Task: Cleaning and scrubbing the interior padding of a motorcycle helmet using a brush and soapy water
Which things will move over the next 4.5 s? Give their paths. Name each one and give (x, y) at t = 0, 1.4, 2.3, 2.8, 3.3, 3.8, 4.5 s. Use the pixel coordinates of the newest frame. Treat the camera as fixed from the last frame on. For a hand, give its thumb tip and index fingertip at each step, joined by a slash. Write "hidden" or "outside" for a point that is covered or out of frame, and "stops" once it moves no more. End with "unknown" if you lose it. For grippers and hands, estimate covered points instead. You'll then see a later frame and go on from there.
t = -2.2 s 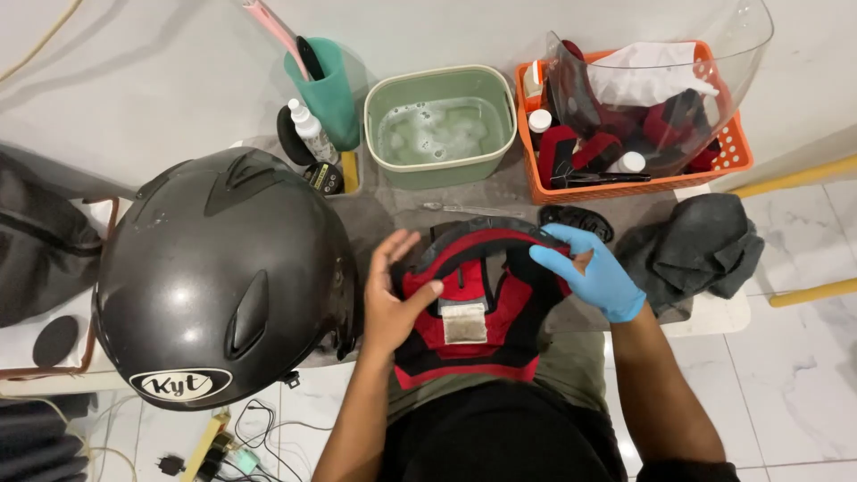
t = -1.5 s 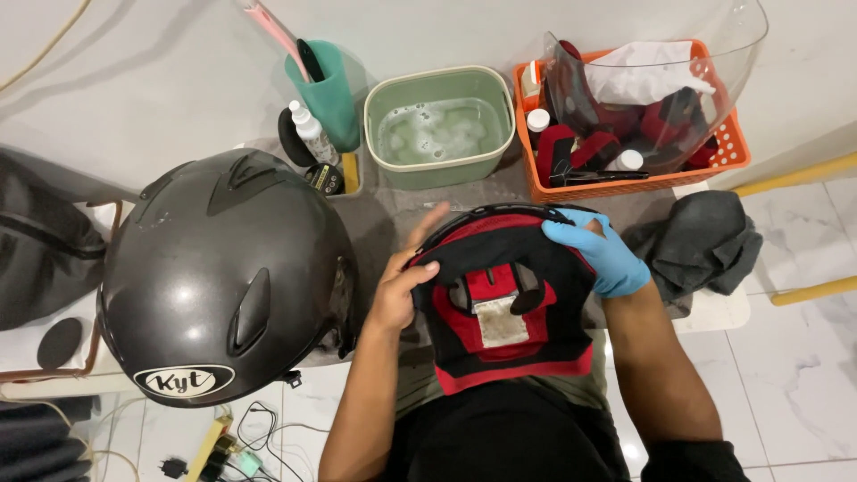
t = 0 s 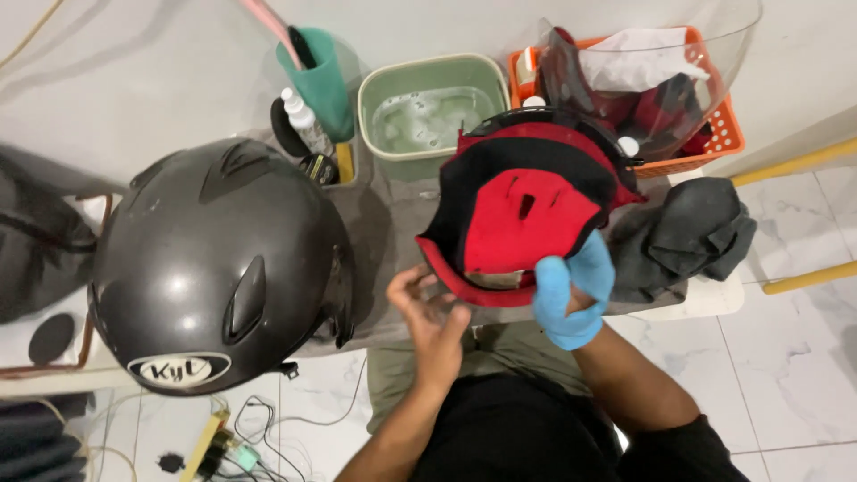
red and black helmet liner: (525, 214) (464, 260) (447, 280) (447, 273) (454, 298) (451, 284) (461, 258)
clear toothbrush: (470, 197) (470, 197) (470, 197) (470, 197) (467, 202) (471, 141) (476, 132)
left hand: (468, 310)/(415, 278) (425, 300)/(413, 261) (418, 278)/(422, 253) (418, 265)/(423, 247) (428, 294)/(422, 270) (433, 271)/(420, 258) (443, 237)/(432, 226)
right hand: (594, 231)/(540, 253) (514, 180)/(509, 156) (470, 283)/(458, 238) (481, 297)/(468, 246) (487, 213)/(477, 197) (489, 163)/(491, 154) (495, 142)/(492, 139)

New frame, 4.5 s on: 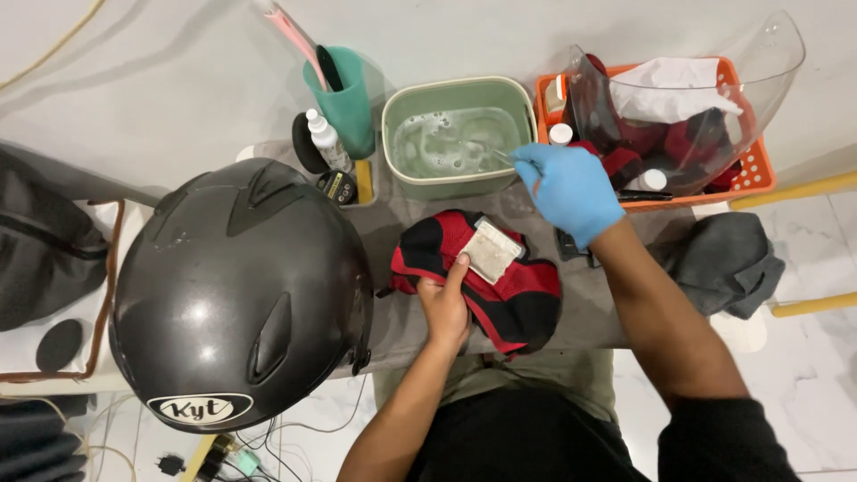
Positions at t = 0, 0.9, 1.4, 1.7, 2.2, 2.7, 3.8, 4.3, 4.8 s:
clear toothbrush: (506, 157) (528, 261) (525, 256) (515, 264) (520, 265) (521, 255) (525, 270) (523, 288) (527, 261)
left hand: (462, 257)/(451, 244) (465, 266)/(459, 252) (462, 272)/(460, 260) (461, 275)/(459, 264) (461, 273)/(460, 263) (462, 266)/(459, 252) (459, 266)/(458, 261) (455, 265)/(452, 255) (453, 266)/(445, 253)
right hand: (522, 165)/(519, 160) (538, 284)/(535, 268) (534, 282)/(527, 270) (532, 283)/(525, 274) (535, 278)/(528, 266) (531, 276)/(523, 263) (539, 287)/(528, 273) (546, 295)/(537, 283) (544, 281)/(536, 269)

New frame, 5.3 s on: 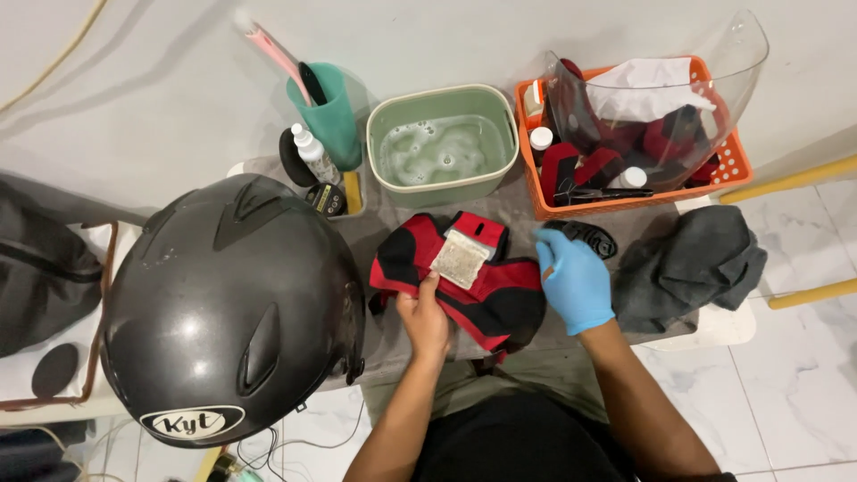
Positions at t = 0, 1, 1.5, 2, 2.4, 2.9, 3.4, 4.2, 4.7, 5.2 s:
clear toothbrush: (530, 237) (507, 261) stops
white spray bottle: (316, 155) (321, 183) (467, 138) (593, 293) (628, 289) (562, 281) (520, 272) (507, 274) (511, 271) (361, 143)
left hand: (436, 271)/(430, 262) (437, 277)/(434, 270) (436, 274)/(434, 267) (439, 274)/(441, 266) (439, 269)/(442, 270) (442, 278)/(439, 269) (442, 279)/(440, 270) (424, 285)/(430, 281) (424, 279)/(433, 294) (427, 280)/(434, 293)
right hand: (539, 245)/(538, 235) (308, 171)/(309, 142) (481, 138)/(476, 99) (640, 265)/(652, 250) (711, 254)/(616, 284) (566, 207)/(549, 289) (499, 249)/(523, 280) (484, 257)/(511, 287) (481, 248)/(512, 283) (341, 162)/(335, 138)

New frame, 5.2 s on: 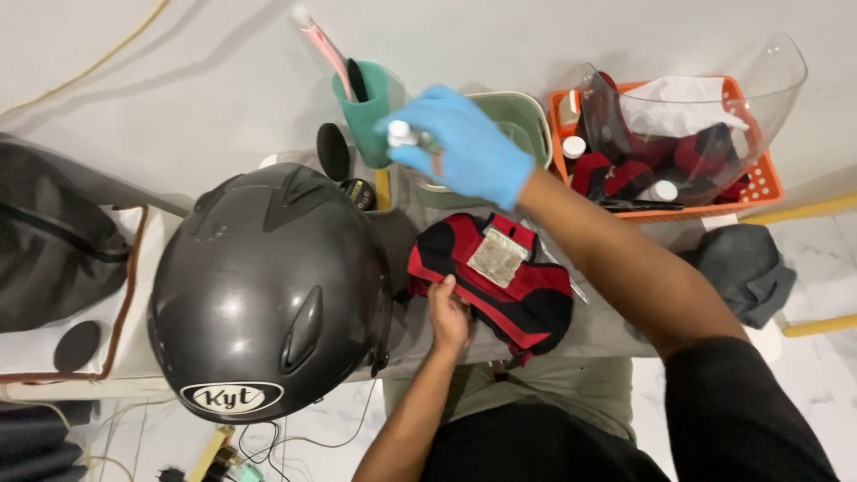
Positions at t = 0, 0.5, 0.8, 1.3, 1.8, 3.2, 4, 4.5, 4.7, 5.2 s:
clear toothbrush: (558, 266) (558, 266) (558, 266) (554, 258) (555, 180) (542, 272) (541, 278) (535, 282) (535, 273) (532, 267)
white spray bottle: (408, 138) (369, 146) (353, 150) stops
left hand: (448, 281)/(455, 294) (455, 281)/(462, 295) (451, 284)/(458, 296) (443, 281)/(449, 291) (443, 278)/(452, 274) (443, 280)/(450, 283) (439, 277)/(446, 273) (443, 275)/(451, 270) stops
right hand: (388, 155)/(384, 132) (332, 146)/(339, 139) (386, 151)/(391, 115) (576, 298)/(569, 273) (579, 205)/(578, 191) (566, 284)/(558, 269) (571, 285)/(563, 281) (563, 286)/(556, 273) (553, 289)/(548, 278) (540, 269)/(539, 256)

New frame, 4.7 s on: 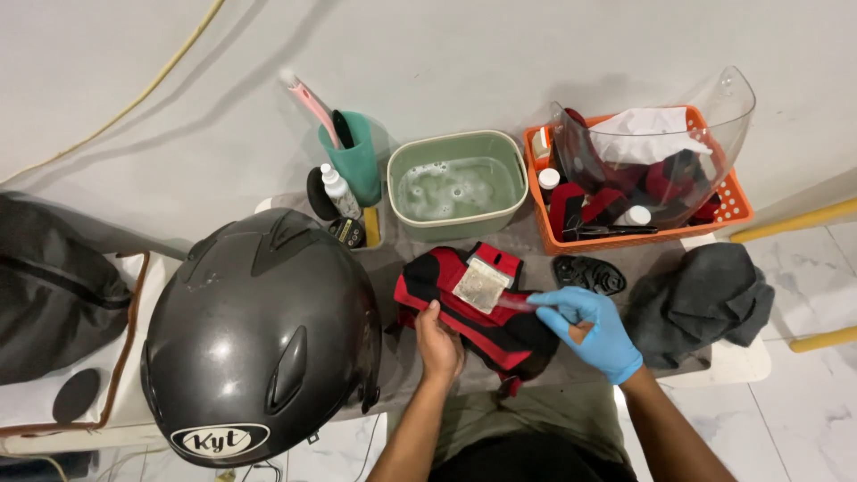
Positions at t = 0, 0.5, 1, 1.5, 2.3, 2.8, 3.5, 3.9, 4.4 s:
clear toothbrush: (518, 303) (514, 298) (512, 299) (517, 308) (531, 300) (523, 289) (515, 285) (520, 281) (513, 299)
right hand: (536, 318)/(530, 308) (520, 299)/(518, 286) (524, 304)/(523, 292) (529, 307)/(528, 295) (548, 311)/(550, 318) (535, 308)/(533, 296) (522, 297)/(522, 285) (530, 295)/(527, 286) (519, 306)/(516, 292)

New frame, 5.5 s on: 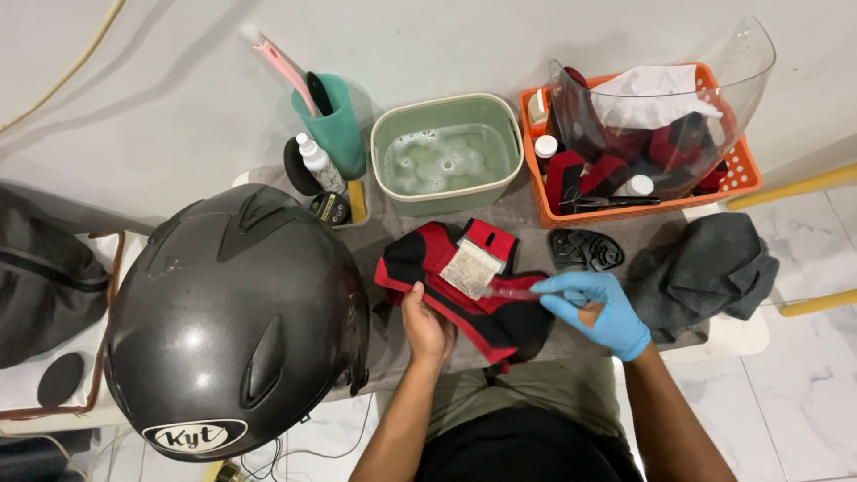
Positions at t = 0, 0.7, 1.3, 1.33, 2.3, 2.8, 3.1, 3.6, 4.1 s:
clear toothbrush: (517, 292) (510, 270) (510, 279) (508, 287) (505, 280) (501, 275) (504, 257) (499, 269) (504, 265)
right hand: (531, 290)/(533, 276) (532, 292)/(529, 280) (539, 287)/(529, 283) (530, 299)/(526, 286) (520, 289)/(517, 276) (512, 276)/(514, 265) (510, 275)/(512, 264) (504, 288)/(509, 274) (506, 288)/(510, 275)

